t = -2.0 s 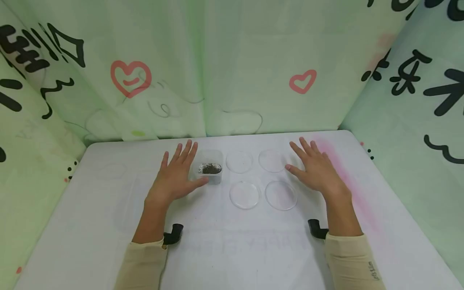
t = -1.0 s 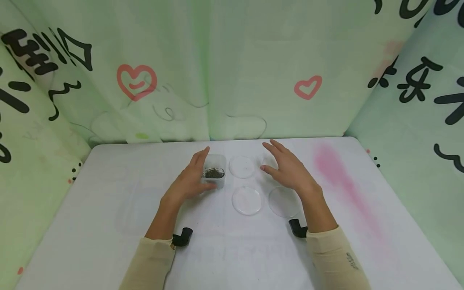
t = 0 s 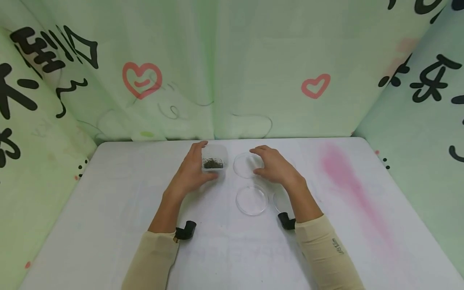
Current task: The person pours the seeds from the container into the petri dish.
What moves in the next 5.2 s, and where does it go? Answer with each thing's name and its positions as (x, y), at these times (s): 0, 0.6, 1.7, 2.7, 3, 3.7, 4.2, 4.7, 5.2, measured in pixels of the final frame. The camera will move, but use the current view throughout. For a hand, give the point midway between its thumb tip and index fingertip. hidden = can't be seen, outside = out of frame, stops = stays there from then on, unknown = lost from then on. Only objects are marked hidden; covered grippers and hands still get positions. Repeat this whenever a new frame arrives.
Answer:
clear square plastic seed container: (214, 160) (224, 154) (233, 153) (236, 154) (237, 154) (238, 155) stops
left hand: (219, 158) (226, 151) (236, 147) (241, 148) (241, 147) (242, 148) (244, 149) (246, 150) (248, 150)

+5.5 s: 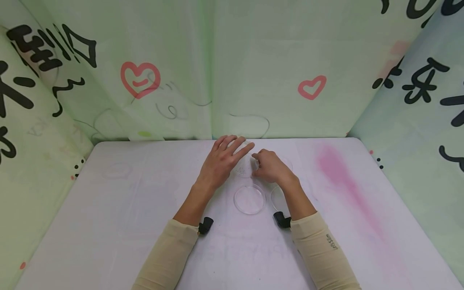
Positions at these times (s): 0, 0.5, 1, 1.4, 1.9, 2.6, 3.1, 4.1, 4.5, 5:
clear square plastic seed container: (239, 155) (239, 156) (240, 156) (240, 156) (240, 156) (241, 155) (242, 155) (229, 149) (208, 152) (200, 157)

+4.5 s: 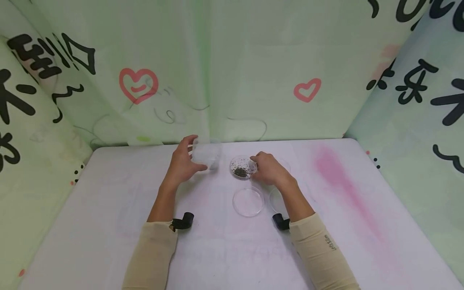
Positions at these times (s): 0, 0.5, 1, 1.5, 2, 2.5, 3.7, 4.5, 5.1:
clear square plastic seed container: (207, 155) (199, 160) stops
left hand: (210, 151) (202, 156) (202, 156) (201, 156) (202, 155) (204, 148) (252, 164) stops
right hand: (258, 167) (258, 166) (257, 166) (257, 167) (257, 167) (258, 166) (278, 163) stops

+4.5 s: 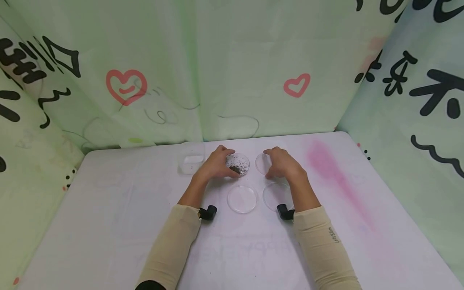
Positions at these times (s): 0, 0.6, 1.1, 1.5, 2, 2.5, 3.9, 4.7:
clear round petri dish lid: (268, 163) (268, 163) (263, 161) (255, 155) (253, 152) (245, 154) (238, 160) (235, 162)
right hand: (271, 163) (271, 160) (264, 160) (257, 155) (255, 151) (252, 153) (244, 160) (243, 162)

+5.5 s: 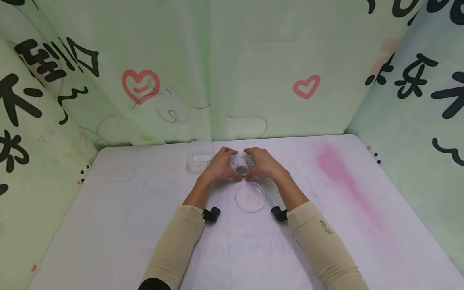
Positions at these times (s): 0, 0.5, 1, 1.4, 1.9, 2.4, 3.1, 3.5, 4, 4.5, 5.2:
clear square plastic seed container: (200, 158) (200, 158) (200, 158) (200, 158) (200, 158) (200, 158) (200, 158) (200, 156) (204, 157) (210, 159) (217, 161)
left hand: (245, 164) (245, 164) (246, 163) (246, 161) (231, 148) (211, 150) (206, 153) (207, 153) (211, 155) (218, 157) (225, 160)

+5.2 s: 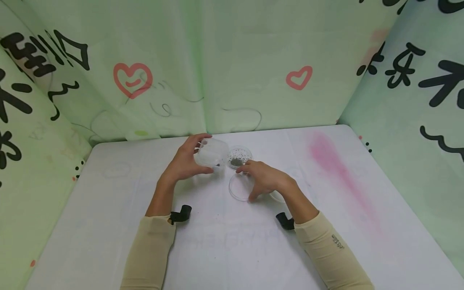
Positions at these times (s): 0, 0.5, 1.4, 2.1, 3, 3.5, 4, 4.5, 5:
clear square plastic seed container: (212, 154) (218, 157) (221, 160) (222, 159) (225, 162) (228, 164) (230, 166) (231, 167) (231, 170)
left hand: (219, 153) (225, 156) (228, 159) (228, 159) (231, 160) (234, 160) (235, 161) (238, 161) (241, 160)

